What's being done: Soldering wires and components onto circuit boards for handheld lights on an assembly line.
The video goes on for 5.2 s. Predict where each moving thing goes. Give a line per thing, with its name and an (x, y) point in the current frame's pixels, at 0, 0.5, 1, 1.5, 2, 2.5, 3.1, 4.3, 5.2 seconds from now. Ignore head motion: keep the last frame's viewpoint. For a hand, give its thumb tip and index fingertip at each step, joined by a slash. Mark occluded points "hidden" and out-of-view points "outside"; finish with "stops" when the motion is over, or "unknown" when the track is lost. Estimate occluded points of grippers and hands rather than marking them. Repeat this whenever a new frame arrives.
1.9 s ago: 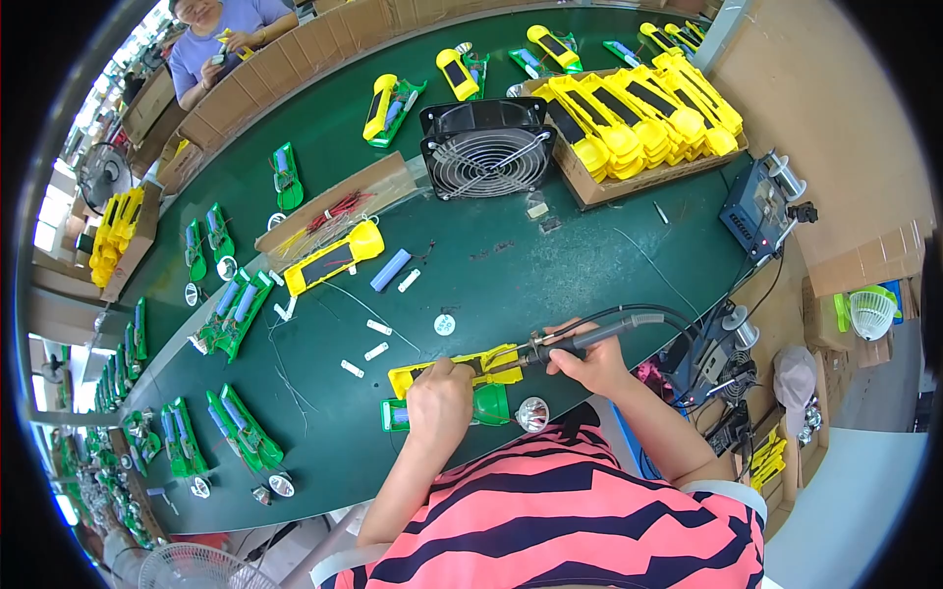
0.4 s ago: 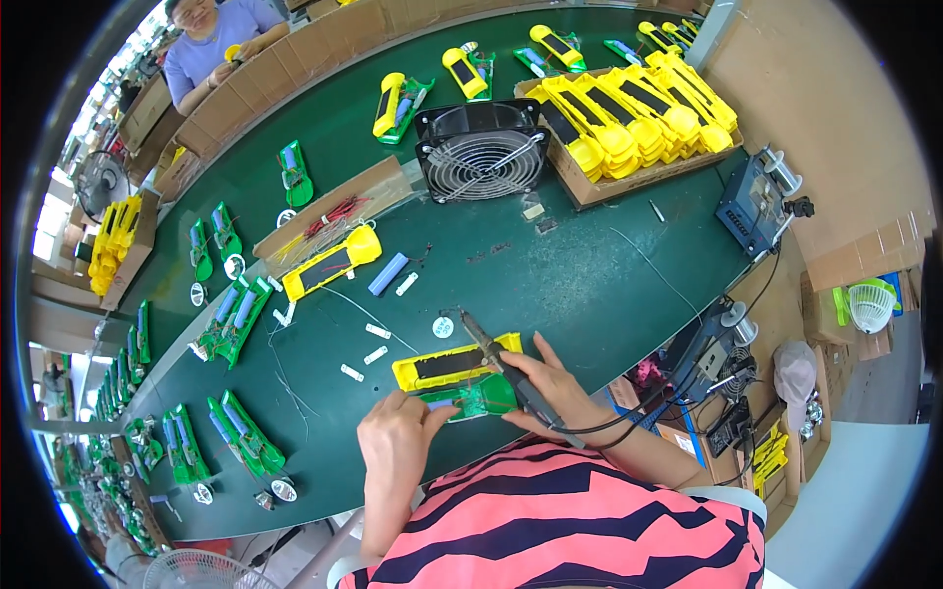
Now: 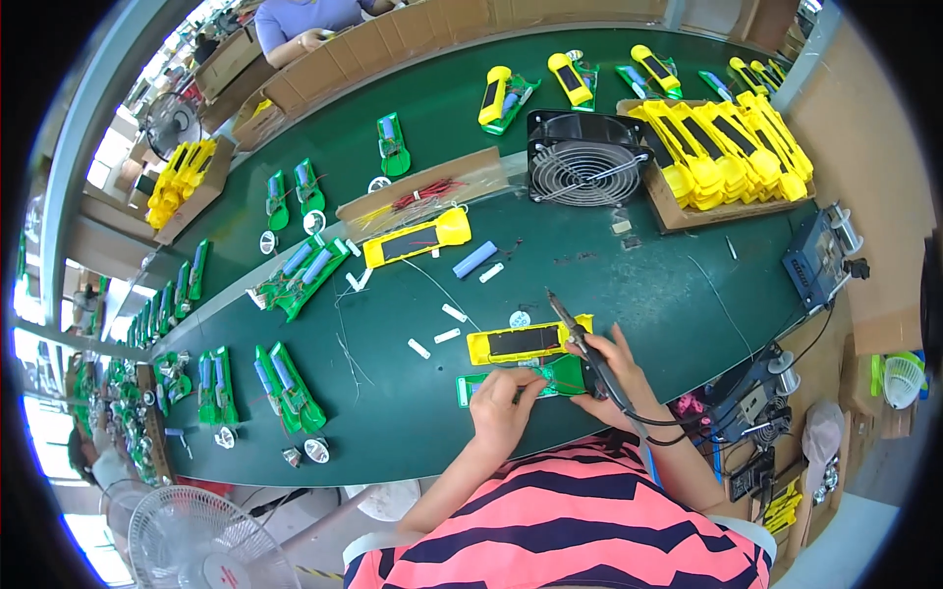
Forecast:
soldering iron: (597, 362) (637, 407) (628, 406) (641, 404) (639, 411) (635, 411) (644, 409) (660, 399) (756, 310)
yellow light housing with solar panel: (528, 340) (528, 340) (528, 340) (528, 340) (528, 340) (528, 340) (528, 340) (528, 340) (484, 296)
green light housing with battery and circuit board: (530, 383) (521, 378) (519, 379) (519, 379) (518, 378) (513, 380) (519, 378) (524, 378) (518, 318)
left hand: (539, 384)/(535, 375) (519, 392)/(518, 390) (518, 393)/(516, 392) (517, 392)/(516, 389) (519, 388)/(516, 373) (458, 421)/(478, 402) (516, 409)/(532, 391) (519, 411)/(533, 393) (457, 355)/(432, 316)
right hand: (573, 398)/(581, 341) (612, 406)/(618, 395) (596, 406)/(603, 392) (610, 402)/(615, 389) (607, 411)/(615, 397) (604, 409)/(612, 398) (614, 408)/(620, 397) (629, 395)/(633, 378) (738, 301)/(749, 281)

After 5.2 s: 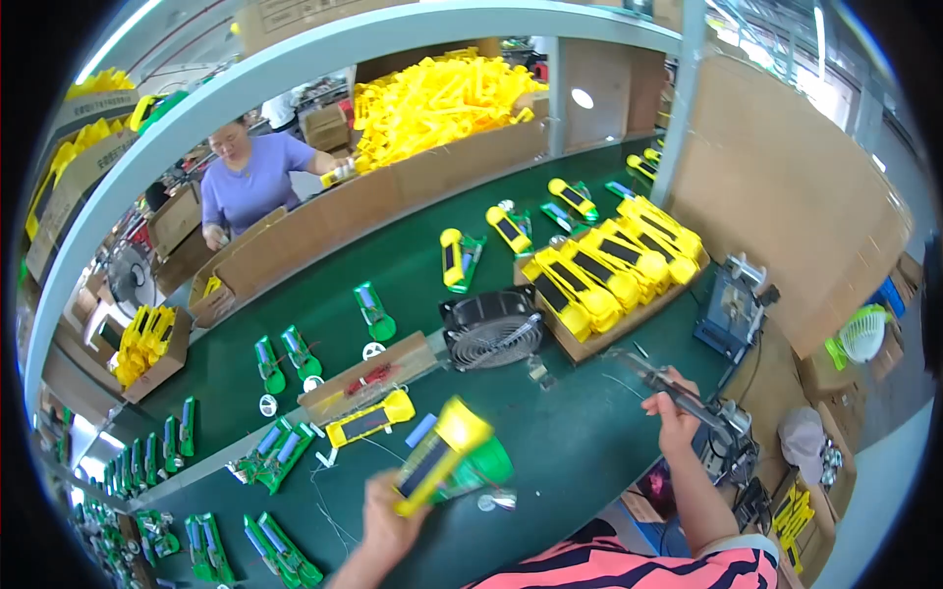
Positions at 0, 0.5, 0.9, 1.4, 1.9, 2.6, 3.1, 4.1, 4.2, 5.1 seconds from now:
soldering iron: (678, 395) (639, 296) (629, 305) (645, 296) (600, 454) (566, 479) (553, 482) (563, 482) (562, 482) (576, 491)
yellow light housing with solar panel: (435, 459) (328, 305) (351, 309) stops
green light housing with battery and circuit board: (466, 471) (342, 308) (363, 311) stops
green light housing with battery and circuit board: (301, 353) (301, 353) (311, 349) (461, 501) (487, 542) (479, 545) stops
yellow light housing with solar panel: hidden hidden hidden (611, 287) (536, 467) (494, 509) (492, 511) (493, 510) (493, 510) (500, 507)
left hand: (426, 506)/(397, 479) (334, 320)/(311, 326) (309, 355)/(313, 347) (464, 522)/(431, 494) (490, 508)/(485, 493) (459, 517)/(461, 517) (461, 519)/(465, 519) (458, 519)/(461, 519) (459, 519)/(462, 519) (497, 531)/(495, 528)
right hand: (659, 395)/(665, 374) (613, 315)/(622, 278) (606, 310)/(612, 275) (631, 281)/(629, 265) (577, 454)/(582, 440) (540, 492)/(538, 483) (528, 497)/(526, 490) (537, 495)/(534, 490) (537, 495)/(534, 490) (554, 513)/(543, 483)

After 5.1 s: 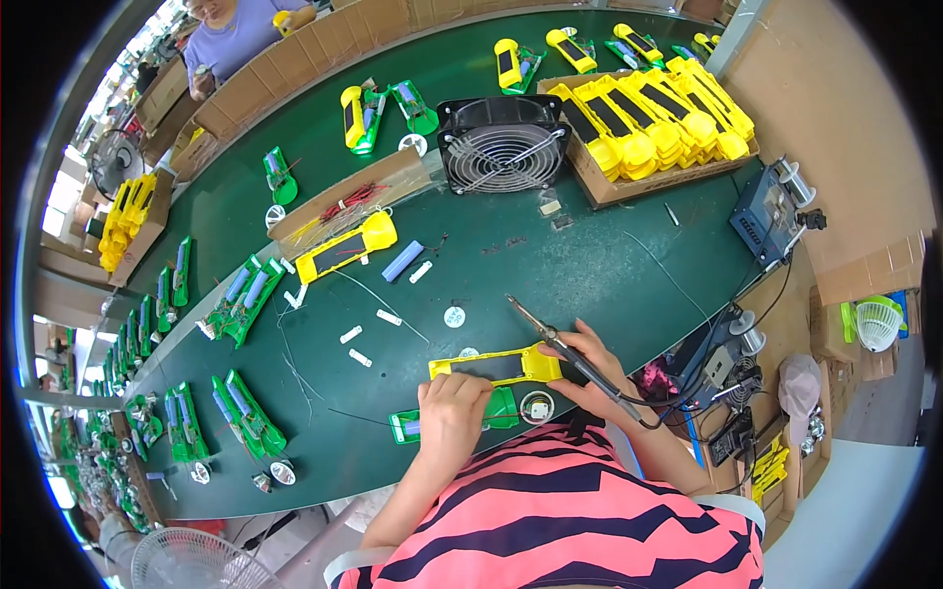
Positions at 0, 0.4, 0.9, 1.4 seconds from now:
soldering iron: (581, 362) (565, 357) (593, 328) (574, 331)
yellow light housing with solar panel: (494, 367) (470, 375) stops
right hand: (552, 385)/(546, 346) (534, 375)/(532, 348) (568, 348)/(562, 333) (546, 357)/(541, 343)

